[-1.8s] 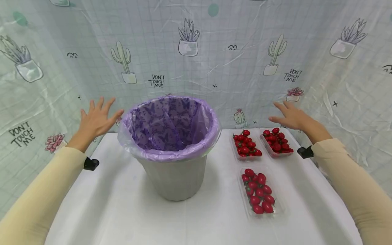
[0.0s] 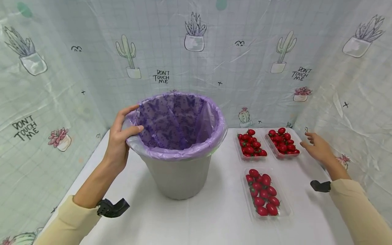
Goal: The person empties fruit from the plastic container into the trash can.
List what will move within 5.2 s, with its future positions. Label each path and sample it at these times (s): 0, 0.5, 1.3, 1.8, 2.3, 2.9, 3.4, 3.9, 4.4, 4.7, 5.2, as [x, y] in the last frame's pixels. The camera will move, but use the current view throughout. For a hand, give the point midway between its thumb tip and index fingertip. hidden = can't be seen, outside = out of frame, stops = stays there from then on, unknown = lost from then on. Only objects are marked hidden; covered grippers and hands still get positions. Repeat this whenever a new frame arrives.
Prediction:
clear plastic fruit container: [283, 145] [283, 145] [283, 144] [286, 145] [287, 146] [289, 145] [290, 140] [289, 130] [281, 121] [277, 115] [271, 102]
bunch of red cherry tomatoes: [283, 142] [283, 142] [283, 141] [286, 142] [287, 143] [289, 142] [290, 137] [288, 128] [280, 118] [276, 113] [271, 100]
left hand: [137, 116] [140, 124] [136, 126] [135, 127] [135, 127] [136, 126] [136, 118] [135, 126] [136, 126] [136, 126] [138, 120]
right hand: [303, 137] [300, 145] [296, 142] [299, 142] [301, 142] [304, 140] [305, 134] [303, 123] [297, 111] [293, 104] [289, 90]

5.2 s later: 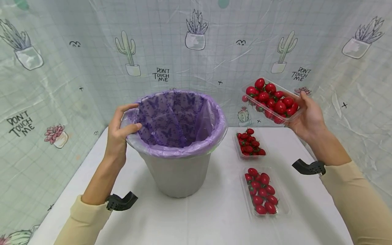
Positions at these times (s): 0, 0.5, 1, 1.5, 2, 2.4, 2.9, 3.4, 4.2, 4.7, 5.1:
clear plastic fruit container: [272, 102] [257, 94] [235, 88] [219, 90] [203, 88] [191, 89] [185, 87] [184, 84] [186, 86] stops
bunch of red cherry tomatoes: [271, 100] [255, 92] [233, 86] [218, 88] [202, 87] [191, 88] [186, 86] [185, 83] [188, 85] stops
left hand: [138, 117] [134, 126] [134, 124] [131, 120] [133, 123] stops
right hand: [290, 90] [274, 80] [253, 74] [237, 74] [221, 72] [210, 72] [205, 71] stops

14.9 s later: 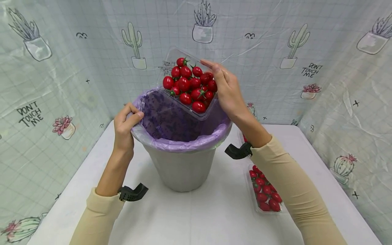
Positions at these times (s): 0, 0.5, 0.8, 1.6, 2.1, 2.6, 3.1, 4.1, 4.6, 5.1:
bunch of red cherry tomatoes: [190, 85] [190, 84] [190, 85] [189, 86] [189, 86] [189, 85] [189, 85] [188, 87] [189, 92] [193, 101]

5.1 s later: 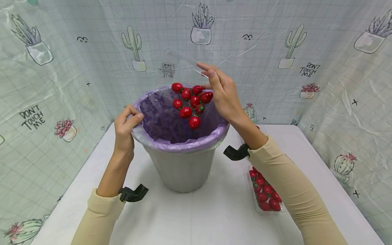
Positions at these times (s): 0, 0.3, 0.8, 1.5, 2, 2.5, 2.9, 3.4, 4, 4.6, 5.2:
bunch of red cherry tomatoes: [191, 103] [192, 98] [191, 97] stops

